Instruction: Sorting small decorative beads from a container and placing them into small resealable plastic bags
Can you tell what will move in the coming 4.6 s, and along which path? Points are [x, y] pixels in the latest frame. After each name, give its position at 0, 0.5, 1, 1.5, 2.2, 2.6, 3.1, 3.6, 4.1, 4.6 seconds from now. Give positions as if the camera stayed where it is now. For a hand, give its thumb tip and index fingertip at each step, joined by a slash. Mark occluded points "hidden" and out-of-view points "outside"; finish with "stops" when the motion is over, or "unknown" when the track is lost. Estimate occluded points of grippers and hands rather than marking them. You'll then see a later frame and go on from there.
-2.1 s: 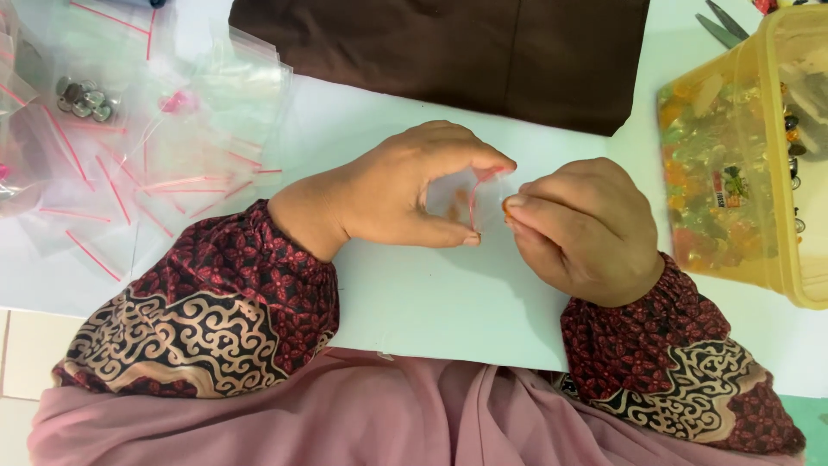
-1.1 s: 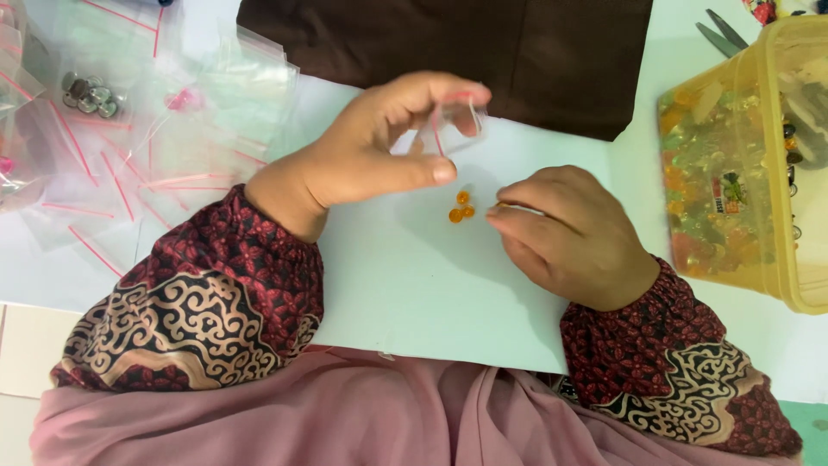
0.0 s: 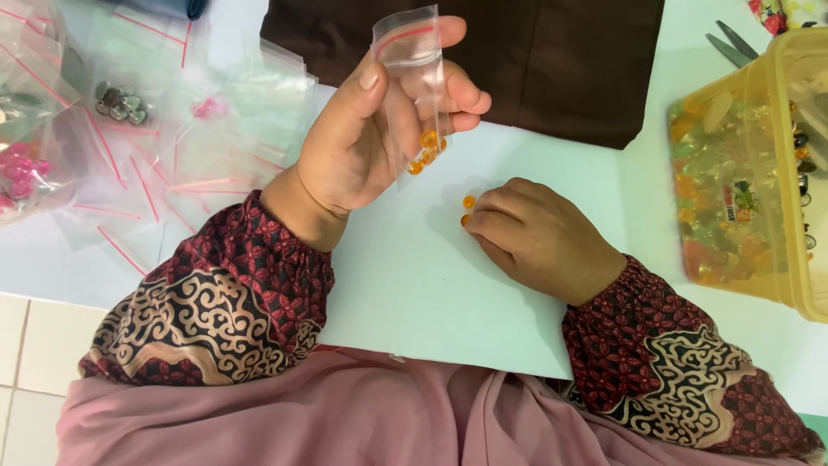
small clear zip bag with red seal: [414, 93] [467, 190] [422, 89] [411, 103] [460, 185] [391, 84] [465, 186] [473, 192] [482, 186] [487, 167]
orange bead: [498, 212] [540, 214] hidden hidden hidden hidden hidden hidden hidden hidden
orange bead: [470, 202] [470, 202] [470, 202] hidden hidden hidden [565, 204] hidden hidden hidden
left hand: [377, 67]/[456, 30] [489, 230]/[522, 163] [433, 124]/[460, 53] [380, 93]/[461, 52] [478, 217]/[509, 150] [340, 76]/[432, 20] [481, 226]/[517, 161] [489, 236]/[517, 161] [485, 204]/[497, 177] [482, 153]/[479, 152]
right hand: [470, 225]/[475, 230] [540, 219]/[543, 227] [511, 198]/[502, 200] [486, 214]/[452, 215] [530, 202]/[536, 192] [474, 223]/[446, 227] [567, 216]/[565, 218] [503, 225]/[504, 205] [526, 197]/[508, 209] [539, 195]/[531, 156]

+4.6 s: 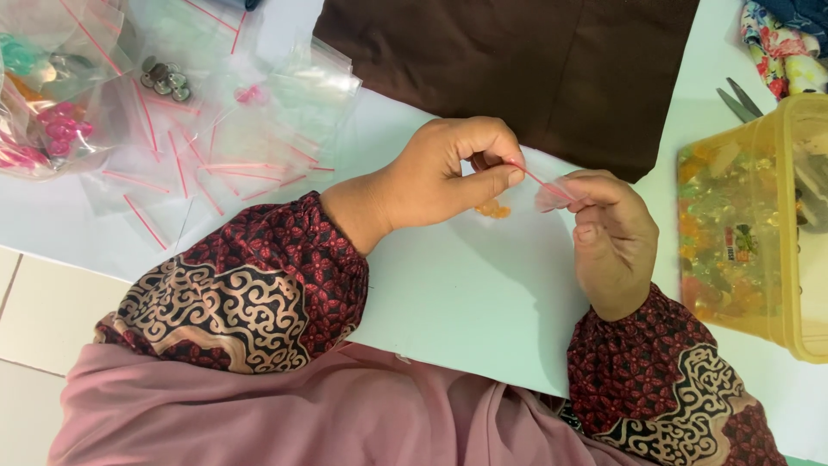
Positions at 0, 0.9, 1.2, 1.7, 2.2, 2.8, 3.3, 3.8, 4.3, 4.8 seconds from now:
small clear zip bag with red seal: [520, 189] [550, 182] [537, 176] [527, 191] [517, 198] [227, 77] outside hidden hidden hidden
left hand: [519, 175]/[516, 174] [500, 221]/[528, 190] [513, 214]/[525, 183] [507, 181]/[504, 194] [431, 227]/[434, 194] outside outside outside [147, 262]/[127, 222] [377, 352]/[386, 291]
right hand: [568, 221]/[561, 183] [602, 179]/[601, 183] [591, 180]/[591, 188] [575, 195]/[578, 201] [494, 222]/[498, 212] [248, 108]/[256, 107] outside outside [162, 202]/[136, 171] [371, 304]/[375, 291]

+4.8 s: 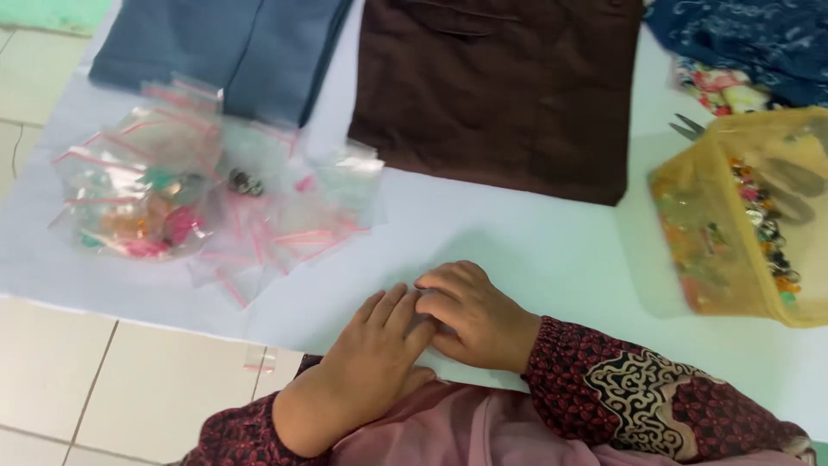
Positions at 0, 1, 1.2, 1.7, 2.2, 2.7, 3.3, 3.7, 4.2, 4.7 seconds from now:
bunch of teal beads: hidden hidden hidden hidden hidden hidden hidden [766, 149] [748, 148] [749, 153]
left hand: [432, 376]/[433, 317] outside [760, 176]/[784, 163] [733, 165]/[771, 158] [743, 160]/[780, 157] [755, 154]/[776, 161] [752, 154]/[777, 162] [765, 149]/[796, 143] [753, 156]/[788, 138] [744, 152]/[777, 145]
right hand: [423, 326]/[425, 315] outside [769, 176]/[761, 188] [751, 192]/[732, 201] [720, 194]/[727, 199] [738, 192]/[729, 199] [699, 191]/[711, 190] [730, 166]/[739, 164] [755, 158]/[758, 147] [749, 166]/[780, 134]

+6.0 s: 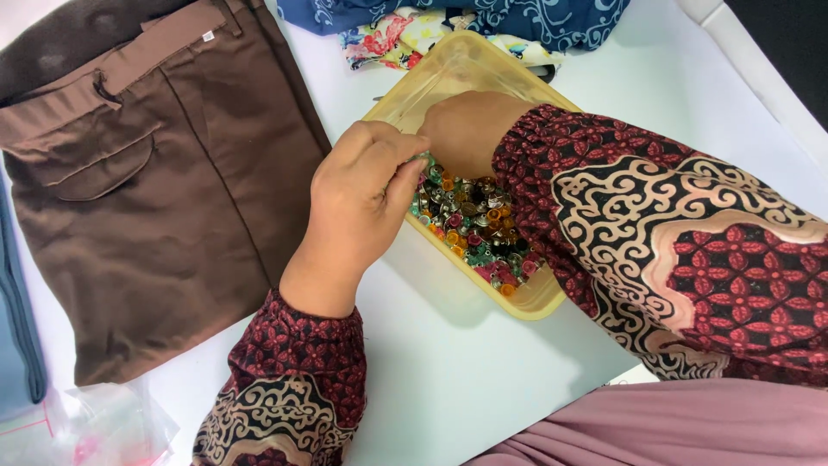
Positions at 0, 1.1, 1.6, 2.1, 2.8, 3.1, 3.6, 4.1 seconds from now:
bunch of teal beads: [423, 157] [421, 156] [424, 149] [370, 260] [318, 366] [318, 374] [318, 374] hidden
left hand: [419, 152]/[429, 142] [419, 157]/[428, 141] [422, 151]/[429, 135] [272, 408]/[295, 381] [287, 360]/[286, 360] [303, 369]/[291, 358] [320, 305]/[343, 293] [409, 114]/[434, 97]
right hand: [436, 149]/[448, 154] [455, 154]/[461, 159] [447, 150]/[467, 156] [359, 353]/[375, 369] [318, 359]/[306, 344] [314, 362]/[308, 349] [424, 258]/[416, 252] [457, 132]/[458, 139]

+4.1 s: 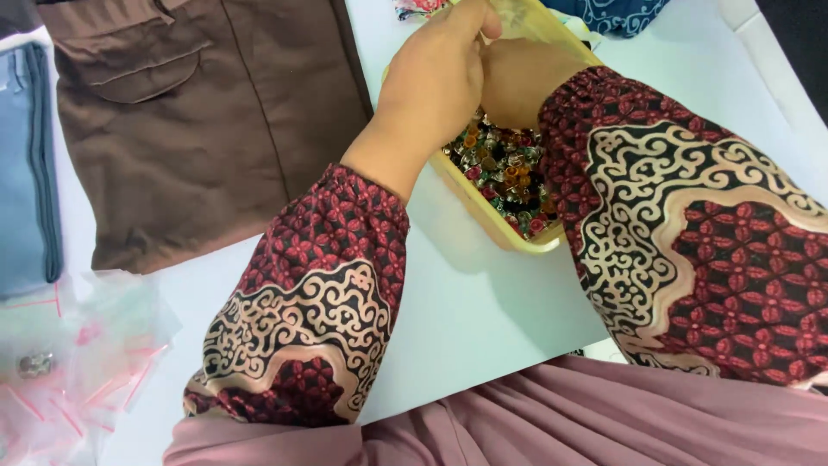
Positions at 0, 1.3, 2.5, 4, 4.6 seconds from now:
left hand: [460, 48]/[487, 34] [457, 72]/[479, 64] [466, 66]/[479, 45] [458, 48]/[481, 28] [465, 38]/[472, 19]
right hand: [496, 84]/[496, 93] [471, 72]/[474, 76] [513, 127]/[505, 138] [471, 26]/[487, 71] [485, 106]/[476, 119]

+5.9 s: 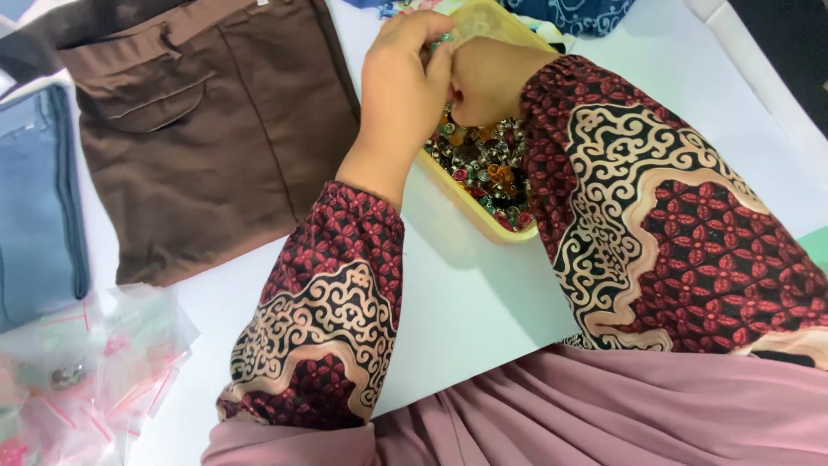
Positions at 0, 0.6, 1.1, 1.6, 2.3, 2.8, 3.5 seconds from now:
bunch of teal beads: [440, 40] [343, 150] [277, 266] [310, 281] [293, 287] hidden hidden
teal bead: hidden [419, 92] [286, 252] [294, 260] [305, 271] hidden hidden
left hand: [440, 47]/[444, 25] [350, 158]/[350, 152] [283, 264]/[279, 253] [310, 285]/[305, 270] [295, 297]/[294, 273] [339, 287]/[342, 262] [452, 94]/[460, 78]
right hand: [458, 104]/[467, 106] [429, 96]/[405, 97] [283, 245]/[274, 245] [304, 262]/[300, 262] [314, 267]/[289, 269] [426, 238]/[423, 239] [487, 119]/[499, 134]

